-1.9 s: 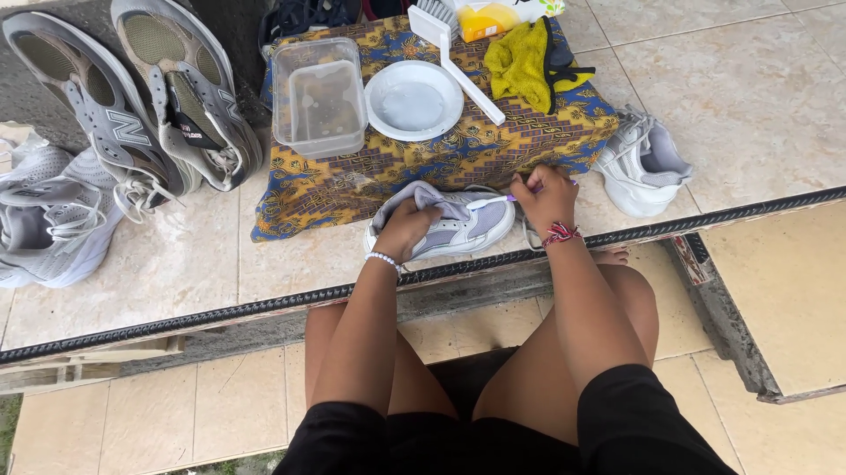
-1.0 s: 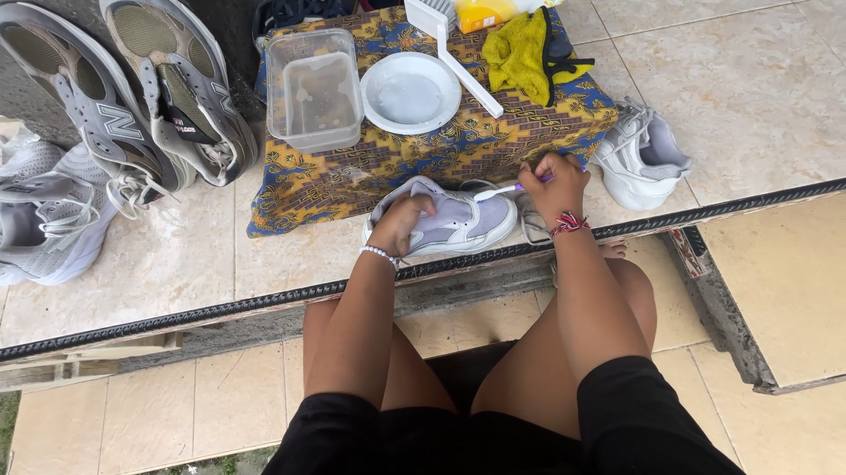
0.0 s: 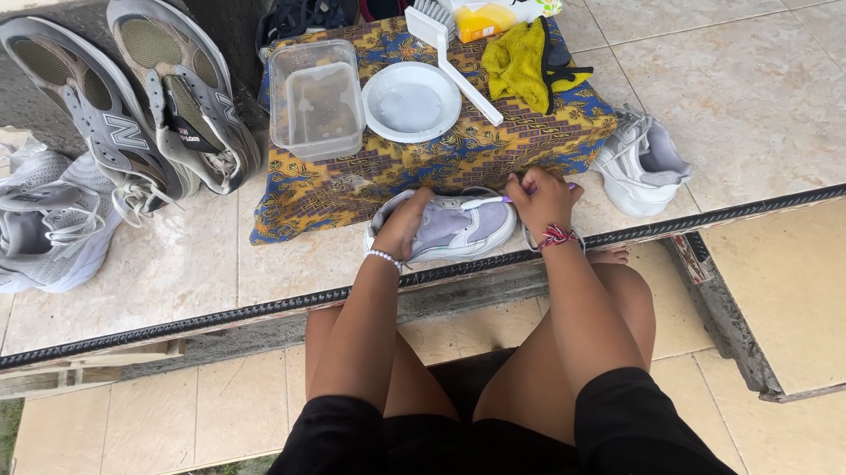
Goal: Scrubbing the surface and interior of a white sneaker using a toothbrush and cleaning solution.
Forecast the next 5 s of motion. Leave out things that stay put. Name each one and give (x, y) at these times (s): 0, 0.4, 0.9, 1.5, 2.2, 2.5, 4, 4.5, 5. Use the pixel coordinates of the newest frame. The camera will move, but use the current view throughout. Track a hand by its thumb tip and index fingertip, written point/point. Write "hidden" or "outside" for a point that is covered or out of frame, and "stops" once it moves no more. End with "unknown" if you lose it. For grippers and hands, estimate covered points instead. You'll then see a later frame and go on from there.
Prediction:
left hand: (441, 190)/(437, 197) (449, 204)/(429, 205) (446, 209)/(431, 213) (443, 204)/(426, 211) (441, 202)/(425, 209) (440, 205)/(428, 211) stops
right hand: (510, 180)/(524, 195) (521, 177)/(532, 188) (499, 196)/(514, 204) (503, 202)/(513, 208) (508, 190)/(516, 203) (513, 185)/(523, 198) (509, 180)/(519, 210) (520, 170)/(513, 200) (499, 180)/(516, 198)

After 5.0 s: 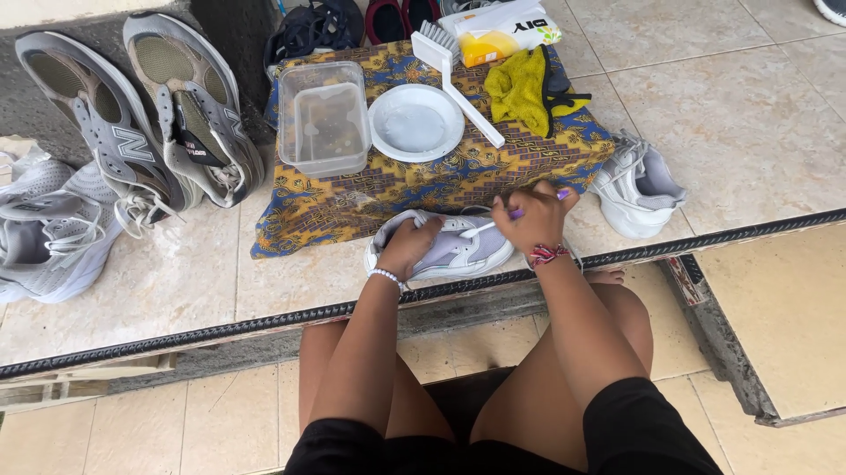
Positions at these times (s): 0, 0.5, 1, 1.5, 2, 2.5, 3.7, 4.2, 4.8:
purple and white toothbrush: (514, 215) (528, 214) (517, 222) (505, 228) (496, 237) (505, 228) (508, 227) (518, 219) (516, 218)
left hand: (443, 219)/(431, 225) (441, 221)/(428, 228) (434, 227)/(427, 239) (430, 224)/(428, 240) (431, 223)/(425, 236) (427, 221)/(423, 232) stops
right hand: (498, 198)/(514, 216) (515, 203)/(532, 213) (504, 213)/(524, 222) (486, 219)/(503, 225) (475, 228)/(493, 238) (493, 216)/(505, 226) (491, 213)/(504, 222) (504, 204)/(518, 217) (507, 205)/(520, 223)

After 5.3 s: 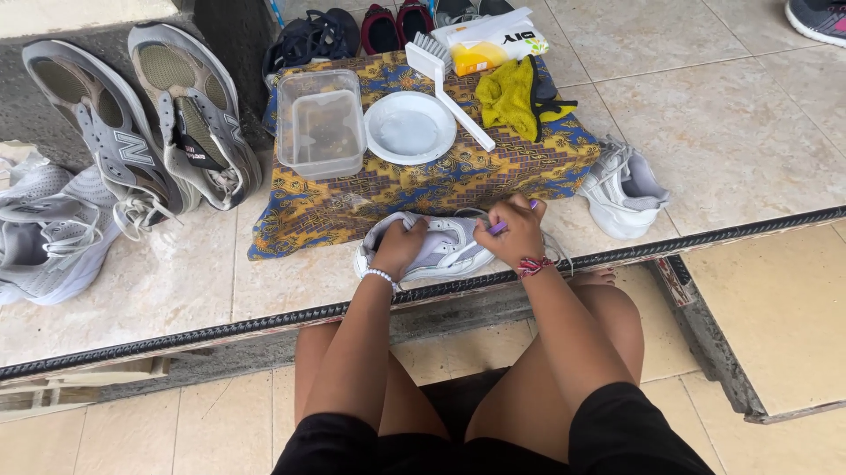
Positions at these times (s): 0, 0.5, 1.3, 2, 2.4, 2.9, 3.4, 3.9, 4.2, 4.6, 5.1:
white and lavender unlaced sneaker: (427, 247) (427, 247) (429, 245) (428, 246) (425, 245) (427, 247) (428, 246) (429, 245) (429, 247) (434, 248) (445, 246)
purple and white toothbrush: (494, 231) (484, 236) (509, 220) (488, 234) (496, 227) (505, 221) (507, 216) (505, 210) (505, 211) (500, 214) (504, 218)
left hand: (422, 222)/(421, 235) (423, 221)/(420, 234) (424, 220)/(419, 235) (425, 220)/(420, 233) (424, 220)/(419, 233) (426, 222)/(419, 234) (424, 222)/(422, 233) (427, 221)/(421, 229) (429, 221)/(421, 229) (434, 209)/(419, 225) (446, 200)/(437, 220)
right hand: (478, 221)/(497, 227) (467, 229)/(488, 235) (491, 210)/(508, 219) (471, 224)/(493, 230) (483, 213)/(500, 222) (493, 208)/(509, 217) (500, 204)/(511, 212) (493, 197)/(510, 210) (493, 195)/(509, 209) (490, 198)/(504, 214) (491, 204)/(504, 217)

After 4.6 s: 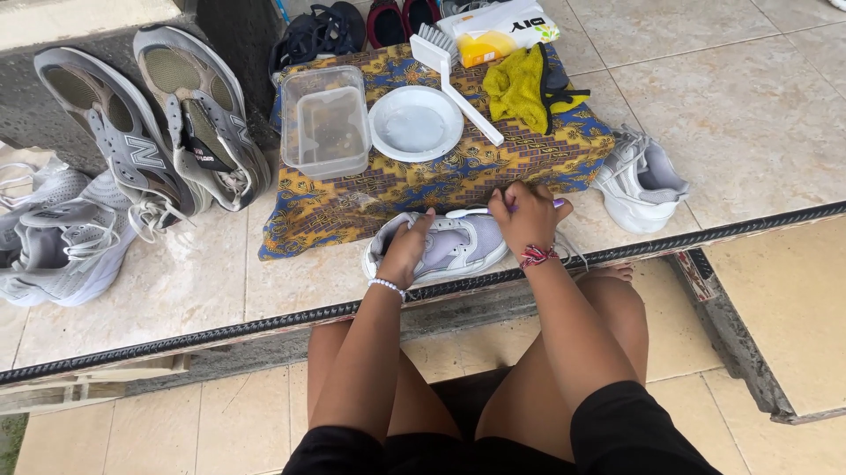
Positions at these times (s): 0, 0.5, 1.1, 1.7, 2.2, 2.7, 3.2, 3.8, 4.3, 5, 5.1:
purple and white toothbrush: (505, 208) (509, 213) (519, 201) (503, 210) (512, 205) (497, 215) (521, 201) (504, 212) (503, 212) (517, 202) (496, 218)
left hand: (436, 206)/(422, 222) (449, 196)/(441, 216) (444, 199)/(437, 211) (444, 200)/(435, 211) (440, 202)/(435, 212) (437, 204)/(432, 216) stops
right hand: (495, 193)/(509, 209) (495, 199)/(509, 212) (511, 187)/(519, 203) (497, 193)/(505, 209) (510, 189)/(518, 204) (491, 197)/(499, 214) (520, 191)/(529, 204) (499, 197)/(517, 216) (494, 195)/(513, 211) (505, 189)/(525, 203) (479, 206)/(501, 217)

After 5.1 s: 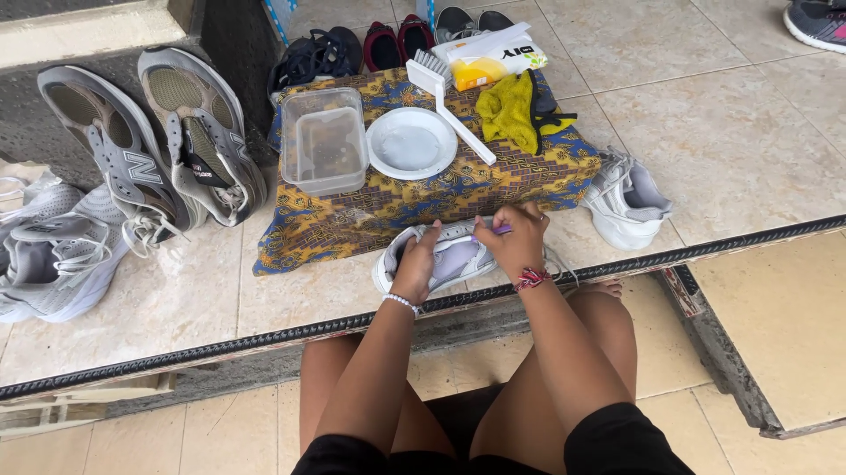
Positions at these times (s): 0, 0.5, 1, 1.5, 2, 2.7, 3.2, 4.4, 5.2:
purple and white toothbrush: (489, 234) (514, 216) (497, 230) (502, 226) (512, 220) stops
right hand: (473, 222)/(495, 232) (502, 204)/(522, 219) (486, 216)/(504, 230) (492, 213)/(510, 226) (504, 210)/(521, 222) (496, 211)/(513, 225) (502, 209)/(520, 221) (510, 210)/(524, 224) (502, 209)/(517, 225)

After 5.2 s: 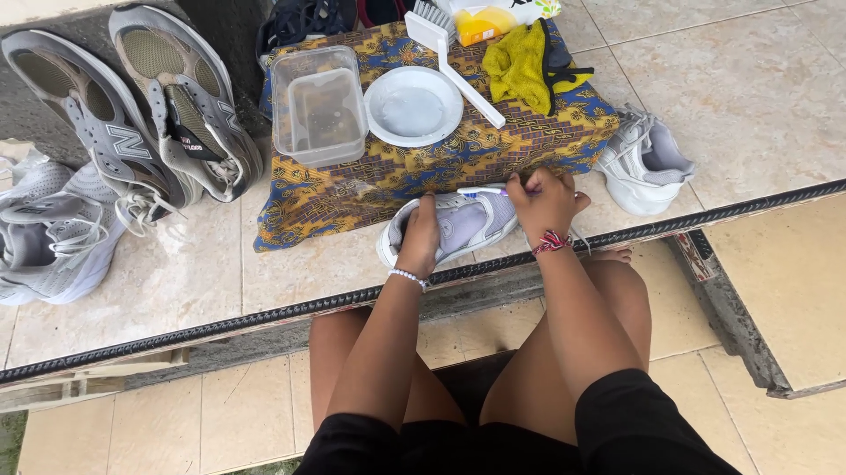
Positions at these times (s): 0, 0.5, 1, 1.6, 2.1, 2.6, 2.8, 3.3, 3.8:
purple and white toothbrush: (517, 191) (498, 209) (498, 207) (504, 199) (512, 196) (522, 196) (514, 201) (490, 223) (513, 200)
left hand: (437, 192)/(442, 202) (433, 184)/(435, 200) (425, 179)/(432, 201) stops
right hand: (511, 177)/(527, 194) (487, 194)/(504, 205) (491, 188)/(504, 205) (501, 178)/(515, 199) (514, 175)/(526, 193) (526, 181)/(536, 196) (512, 182)/(523, 195) (483, 205)/(500, 218) (514, 186)/(521, 197)

